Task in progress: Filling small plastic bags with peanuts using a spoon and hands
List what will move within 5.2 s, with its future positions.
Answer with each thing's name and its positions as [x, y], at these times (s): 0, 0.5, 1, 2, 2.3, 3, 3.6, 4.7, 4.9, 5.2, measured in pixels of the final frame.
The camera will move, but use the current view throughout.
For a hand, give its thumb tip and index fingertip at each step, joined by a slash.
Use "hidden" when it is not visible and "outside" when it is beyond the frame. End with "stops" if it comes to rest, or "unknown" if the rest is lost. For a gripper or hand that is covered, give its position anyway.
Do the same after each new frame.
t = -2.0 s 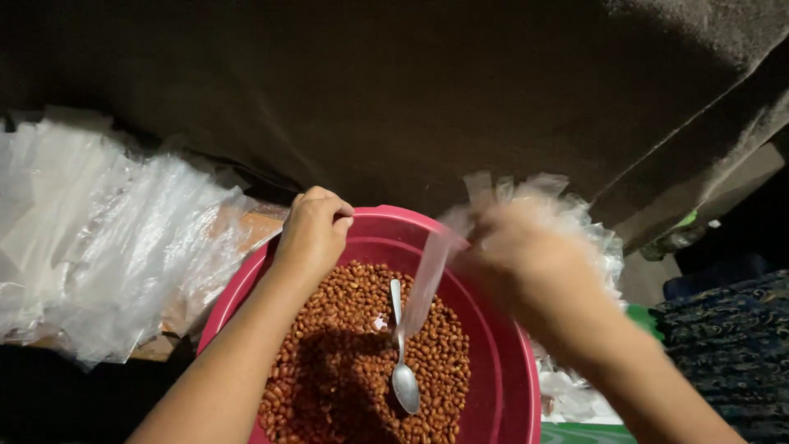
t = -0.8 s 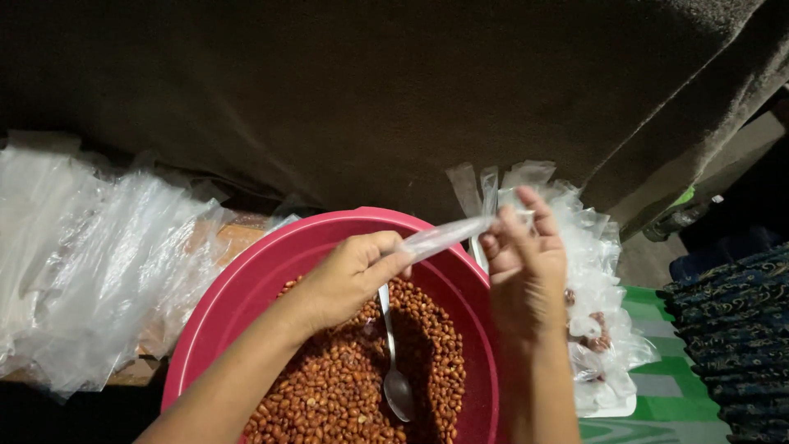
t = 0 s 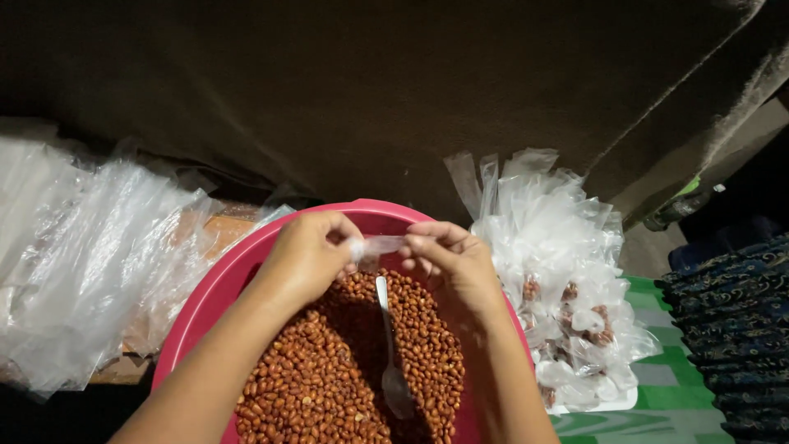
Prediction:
metal spoon: [391, 349] [391, 349] [391, 349] [398, 341] [416, 326] [407, 302] [434, 280] [385, 279] [419, 268] [500, 237]
small clear plastic bag: [367, 250] [370, 278] [526, 237] hidden hidden hidden hidden hidden hidden hidden
small clear plastic bag: hidden hidden hidden hidden [139, 278] [306, 243] [302, 270] [289, 283] [294, 287] [306, 288]
left hand: [355, 250]/[361, 243] [381, 265]/[388, 255] [367, 262]/[378, 245] [177, 186]/[187, 192] [162, 247]/[161, 242] [331, 219]/[353, 204] [375, 261]/[379, 236] [359, 271]/[368, 250] [365, 275]/[374, 247] [371, 267]/[379, 244]
right hand: [413, 242]/[416, 231] [402, 244]/[395, 235] [527, 238]/[531, 199] [392, 305]/[403, 268] [422, 296]/[420, 287] [453, 254]/[433, 245] [480, 236]/[457, 249] [440, 251]/[427, 250] [494, 243]/[479, 242] [614, 215]/[589, 215]

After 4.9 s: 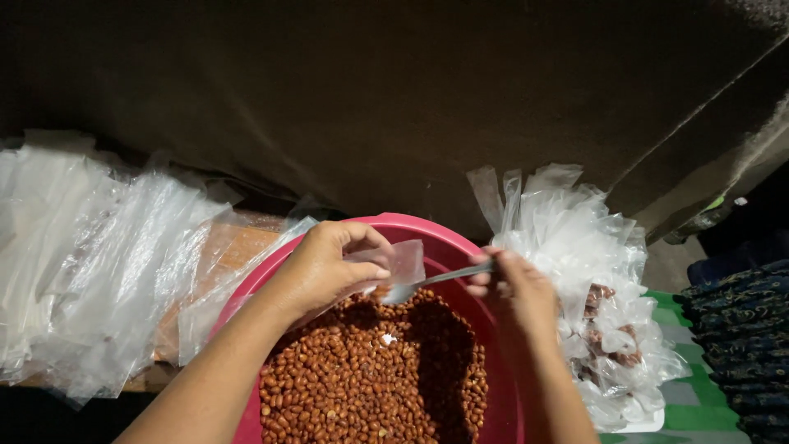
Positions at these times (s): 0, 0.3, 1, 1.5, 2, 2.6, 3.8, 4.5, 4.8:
metal spoon: [440, 279] [528, 253] [521, 239] [514, 238] [483, 233] [482, 236] [403, 308] [493, 254] [500, 236]
small clear plastic bag: [314, 294] [327, 295] [330, 299] [331, 305] [330, 315] [327, 326] [312, 308] [323, 317] [327, 319]
left hand: [384, 283]/[394, 256] [391, 276]/[399, 253] [387, 279]/[403, 258] [381, 279]/[413, 254] [399, 299]/[416, 257] [403, 292]/[417, 257] [375, 273]/[388, 242] [385, 285]/[400, 254] [391, 291]/[404, 256]
right hand: [513, 255]/[497, 252] [641, 231]/[614, 230] [632, 201]/[601, 199] [615, 200]/[585, 199] [554, 189]/[536, 176] [586, 187]/[562, 187] [454, 263]/[444, 264] [588, 217]/[571, 218] [602, 188]/[575, 186]

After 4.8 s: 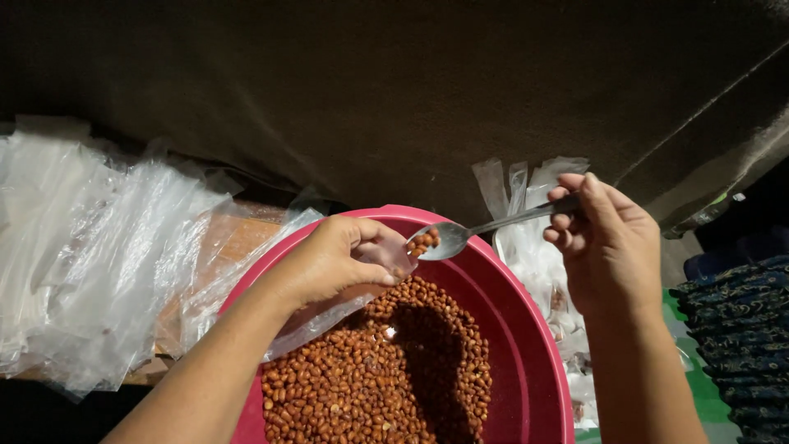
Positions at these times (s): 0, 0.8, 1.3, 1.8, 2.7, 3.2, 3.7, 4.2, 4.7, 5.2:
metal spoon: [496, 224] [445, 267] [407, 289] [410, 276] [399, 279] [393, 280] [462, 251] [449, 239] [453, 233] [415, 286]
small clear plastic bag: [320, 312] [307, 303] [307, 306] stops
left hand: [385, 284]/[398, 248] [374, 262]/[380, 223] [370, 262]/[376, 228] [373, 265]/[377, 230] [368, 264]/[374, 230] [365, 264]/[373, 231] [371, 277]/[382, 240] [368, 277]/[386, 238] [370, 270]/[387, 236] [379, 268]/[386, 227]
right hand: [595, 179]/[569, 178] [525, 218]/[508, 224] [464, 243]/[448, 252] [474, 238]/[456, 244] [459, 247]/[441, 252] [454, 243]/[435, 250] [554, 225]/[535, 227] [533, 222]/[514, 214] [552, 260]/[524, 240] [473, 235]/[455, 241]

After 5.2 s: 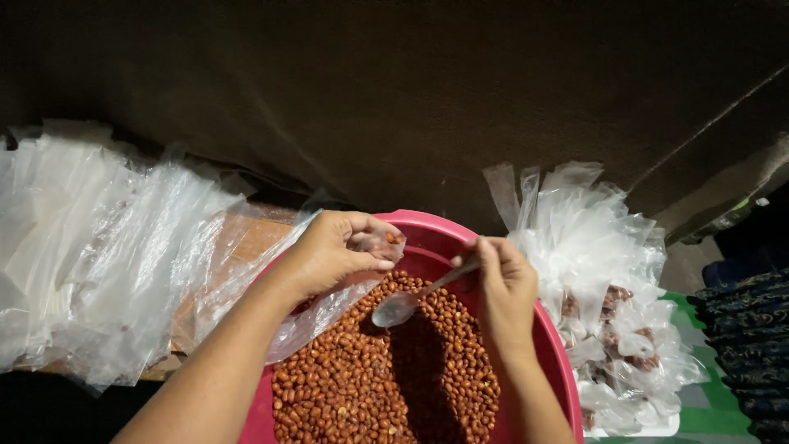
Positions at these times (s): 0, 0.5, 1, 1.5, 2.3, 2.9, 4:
metal spoon: [427, 290] [411, 287] [406, 293] [410, 289] [467, 229] [416, 289] [411, 295]
right hand: [487, 239]/[468, 245] [463, 246]/[446, 252] [464, 245]/[447, 253] [478, 245]/[462, 249] [557, 223]/[538, 215] [473, 246]/[456, 250] [481, 246]/[465, 254]

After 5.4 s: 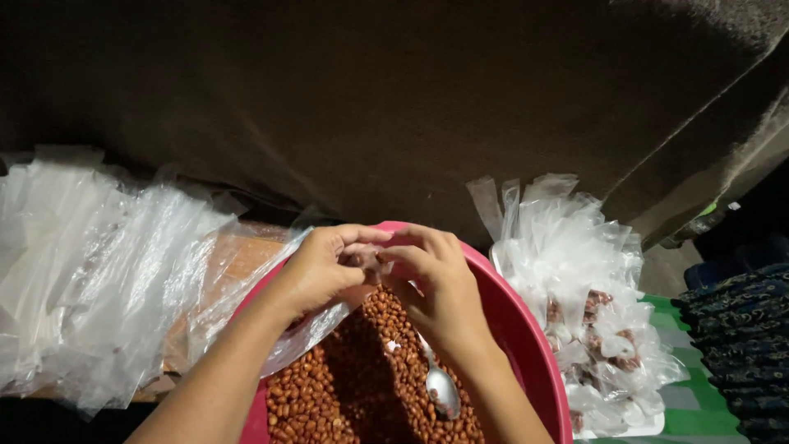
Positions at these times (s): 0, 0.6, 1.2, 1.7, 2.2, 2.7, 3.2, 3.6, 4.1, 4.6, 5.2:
small clear plastic bag: [314, 323] [350, 296] [498, 267] [446, 273] [455, 283] [402, 270] [396, 320] [373, 288] [368, 286] [375, 303] [618, 293]
left hand: [365, 284]/[386, 238] [365, 219]/[376, 194] [377, 263]/[384, 236] [448, 322]/[465, 298] [422, 282]/[420, 313] [367, 285]/[374, 283] [356, 291]/[354, 294] [356, 268]/[365, 261] [359, 278]/[365, 278] [363, 300]/[362, 294] [356, 299]/[354, 285]
right hand: [389, 280]/[382, 261] [448, 248]/[444, 247] [573, 238]/[573, 219] [516, 277]/[511, 252] [581, 268]/[559, 247] [495, 247]/[468, 216] [477, 255]/[407, 250] [392, 309]/[371, 310] [393, 296]/[388, 298] [386, 311]/[374, 299] [620, 298]/[624, 286]

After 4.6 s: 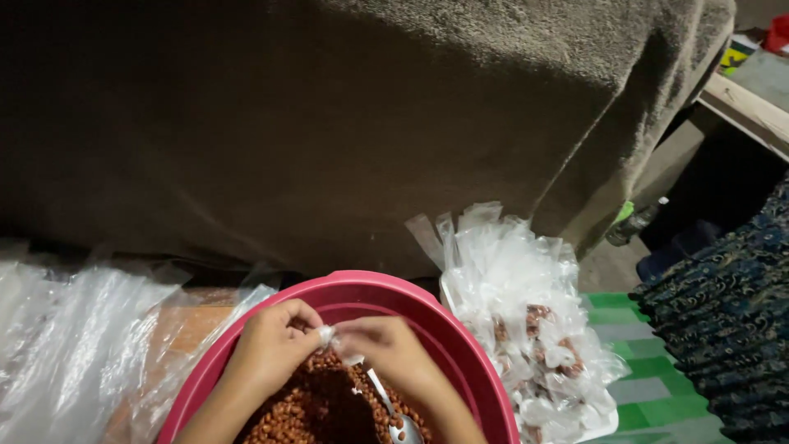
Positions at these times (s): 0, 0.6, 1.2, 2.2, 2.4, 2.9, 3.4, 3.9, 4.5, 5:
metal spoon: [392, 412] [392, 412] [368, 388] [390, 311] [395, 314] [364, 329] [356, 332] [438, 289] [451, 280] [422, 280]
small clear plastic bag: [333, 340] [563, 289] hidden hidden hidden hidden hidden hidden hidden hidden
small clear plastic bag: hidden hidden hidden [234, 331] [241, 342] [250, 351] [247, 348] [262, 348] [268, 355] [274, 357]
left hand: [322, 340]/[321, 333] [313, 340]/[311, 326] [261, 292]/[261, 276] [324, 293]/[324, 300] [312, 325]/[321, 320] [315, 332]/[320, 326] [318, 321]/[321, 316] [329, 331]/[333, 308] [345, 337]/[353, 301] [349, 344]/[360, 306]
right hand: [343, 348]/[332, 337] [566, 294]/[567, 282] [368, 361]/[368, 345] [421, 284]/[414, 272] [429, 290]/[422, 285] [398, 305]/[393, 308] [404, 311]/[397, 307] [517, 272]/[509, 262] [546, 248]/[534, 239] [520, 236]/[505, 227]

